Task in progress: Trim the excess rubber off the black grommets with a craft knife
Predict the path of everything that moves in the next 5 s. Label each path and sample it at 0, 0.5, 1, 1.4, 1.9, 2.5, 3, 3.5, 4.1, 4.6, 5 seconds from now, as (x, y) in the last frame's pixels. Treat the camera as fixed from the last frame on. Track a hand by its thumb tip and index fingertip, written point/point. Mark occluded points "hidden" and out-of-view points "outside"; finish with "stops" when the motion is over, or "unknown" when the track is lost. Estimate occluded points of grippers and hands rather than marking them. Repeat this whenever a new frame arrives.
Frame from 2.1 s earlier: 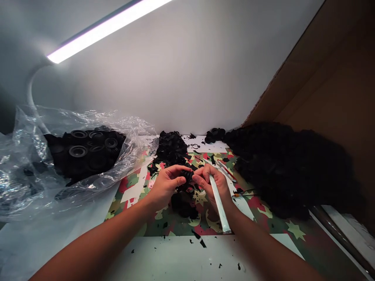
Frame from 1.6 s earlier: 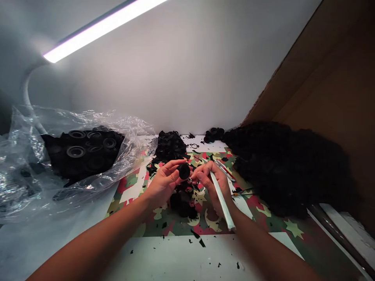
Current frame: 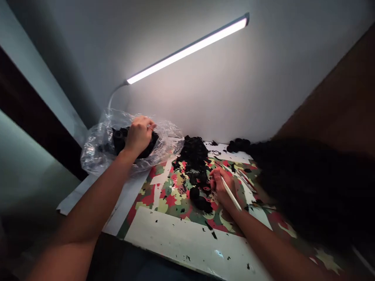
white-handled craft knife: (230, 193) (243, 196) (242, 205) (233, 208) (226, 206) (225, 201) (240, 194) (230, 208) (234, 186) (237, 197) (235, 192)
black rubber grommet: (196, 195) (196, 195) (198, 175) (196, 181) (193, 181) (196, 181) (195, 181) (194, 182) (194, 178) (197, 178) (198, 179)
left hand: (157, 130)/(158, 131) (199, 196)/(205, 184) (198, 177)/(201, 167) (203, 185)/(206, 175) (196, 187)/(204, 177) (205, 190)/(203, 182) (204, 186)/(201, 178) (203, 186)/(202, 178) (203, 183)/(201, 173) (201, 178)/(203, 170) (203, 181)/(202, 174)
right hand: (215, 170)/(212, 178) (226, 170)/(212, 168) (216, 178)/(211, 171) (209, 185)/(210, 185) (205, 184)/(205, 188) (211, 178)/(207, 180) (215, 177)/(216, 183) (207, 185)/(206, 189) (217, 175)/(216, 181) (212, 179)/(212, 184) (217, 179)/(210, 180)

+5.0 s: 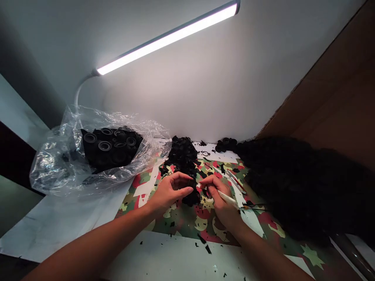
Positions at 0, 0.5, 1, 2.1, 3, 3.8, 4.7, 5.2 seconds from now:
white-handled craft knife: (227, 198) (211, 209) (219, 204) (214, 182) (213, 179) (207, 184) (236, 189) (237, 187)
black rubber grommet: (187, 186) (192, 192) (188, 193) (186, 191) (190, 189) (194, 190) (197, 197) (201, 193)
left hand: (194, 189)/(193, 180) (198, 197)/(199, 187) (194, 196)/(195, 190) (193, 192)/(192, 188) (195, 193)/(192, 183) (199, 197)/(199, 185) (201, 206)/(201, 191) (200, 208)/(208, 201)
right hand: (208, 185)/(201, 186) (198, 192)/(199, 195) (200, 187)/(196, 190) (201, 181)/(199, 183) (201, 180)/(199, 191) (197, 186)/(200, 196) (209, 176)/(208, 183) (210, 173)/(210, 178)

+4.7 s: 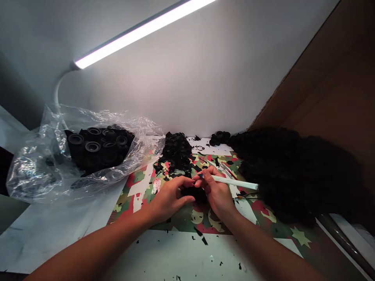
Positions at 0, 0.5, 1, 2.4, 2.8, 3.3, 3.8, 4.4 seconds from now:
white-handled craft knife: (230, 181) (230, 179) (224, 202) (225, 176) (211, 199) (207, 189) (209, 183) (194, 195)
black rubber grommet: (192, 192) (196, 188) (183, 178) (179, 170) (183, 177) (185, 185) (184, 184) (183, 188)
left hand: (196, 201)/(196, 186) (196, 203)/(203, 195) (184, 180)/(184, 169) (178, 172)/(179, 164) (179, 169)/(180, 176) (187, 191)/(193, 178) (189, 189)/(189, 182) (187, 189)/(188, 191)
right hand: (202, 170)/(202, 177) (203, 167)/(204, 173) (195, 185)/(197, 190) (207, 170)/(207, 176) (198, 180)/(192, 176) (191, 181)/(193, 188) (195, 177)/(194, 187) (193, 184)/(192, 190)

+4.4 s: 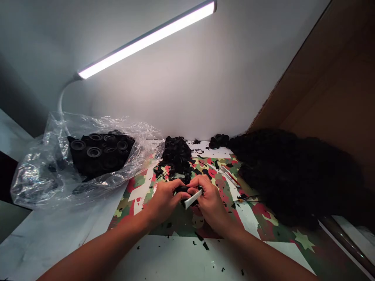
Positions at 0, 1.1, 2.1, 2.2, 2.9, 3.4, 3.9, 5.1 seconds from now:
white-handled craft knife: (194, 198) (202, 181) (221, 181) (220, 180) (228, 204) (223, 210) (221, 206) (231, 183)
left hand: (186, 193)/(188, 194) (186, 189)/(186, 179) (190, 192)/(186, 184) (189, 191)/(186, 187) (187, 190)/(187, 190) (185, 190)/(186, 191) (186, 189)/(185, 189) (196, 186)/(192, 185)
right hand: (193, 188)/(191, 193) (206, 179)/(205, 183) (196, 185)/(199, 193) (196, 185)/(198, 193) (196, 191)/(199, 195) (195, 195)/(197, 201) (200, 184)/(195, 184) (208, 169)/(210, 175)

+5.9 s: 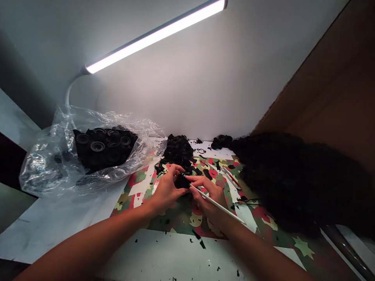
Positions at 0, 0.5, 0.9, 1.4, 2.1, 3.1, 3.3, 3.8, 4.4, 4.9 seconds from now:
white-handled craft knife: (220, 207) (222, 206) (217, 201) (234, 190) (215, 197) (200, 212) (204, 205) (217, 176) (212, 184) (239, 171)
black rubber grommet: (182, 182) (183, 182) (184, 181) (186, 181) (187, 186) (187, 188) (191, 191) (190, 187) (190, 185) (176, 171)
left hand: (189, 188)/(185, 174) (194, 187)/(189, 179) (193, 190)/(189, 166) (191, 185)/(190, 171) (195, 193)/(194, 181) (193, 191)/(193, 190) (195, 193)/(196, 193) (195, 190)/(194, 186) (191, 185)/(190, 182) (178, 168)/(177, 165)
right hand: (193, 188)/(191, 190) (194, 187)/(192, 189) (197, 181)/(194, 182) (208, 174)/(211, 183) (196, 182)/(194, 184) (195, 188)/(192, 191) (200, 191)/(199, 192) (216, 180)/(214, 177) (195, 180)/(196, 189) (211, 170)/(208, 178)

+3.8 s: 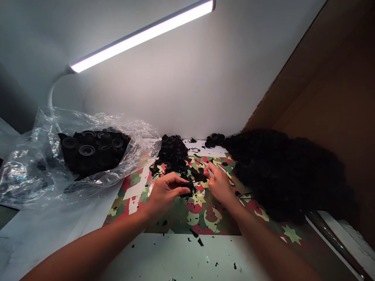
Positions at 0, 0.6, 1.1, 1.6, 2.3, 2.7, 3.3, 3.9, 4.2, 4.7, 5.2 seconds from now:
white-handled craft knife: (212, 174) (207, 182) (231, 168) (213, 178) (216, 175) (194, 208) (182, 216) (196, 194) (191, 191) (202, 187) (202, 171)
black rubber grommet: (186, 187) (185, 185) (171, 172) (186, 185) (185, 184) (185, 184) (185, 183) (183, 186) (182, 186) (185, 189) (185, 189)
left hand: (191, 189)/(189, 185) (186, 184)/(185, 181) (172, 169)/(172, 165) (185, 185)/(185, 179) (188, 188)/(187, 175) (187, 182)/(183, 179) (185, 180)/(185, 179) (187, 189)/(192, 185) (193, 193)/(192, 185) (188, 193)/(190, 192) (190, 194)/(190, 185)
right hand: (211, 178)/(209, 175) (190, 179)/(192, 189) (205, 168)/(202, 176) (189, 182)/(189, 188) (191, 181)/(194, 190) (186, 190)/(187, 197) (188, 192)/(192, 203) (187, 186)/(185, 186) (195, 185)/(192, 190) (196, 185)/(193, 187) (199, 173)/(201, 179)

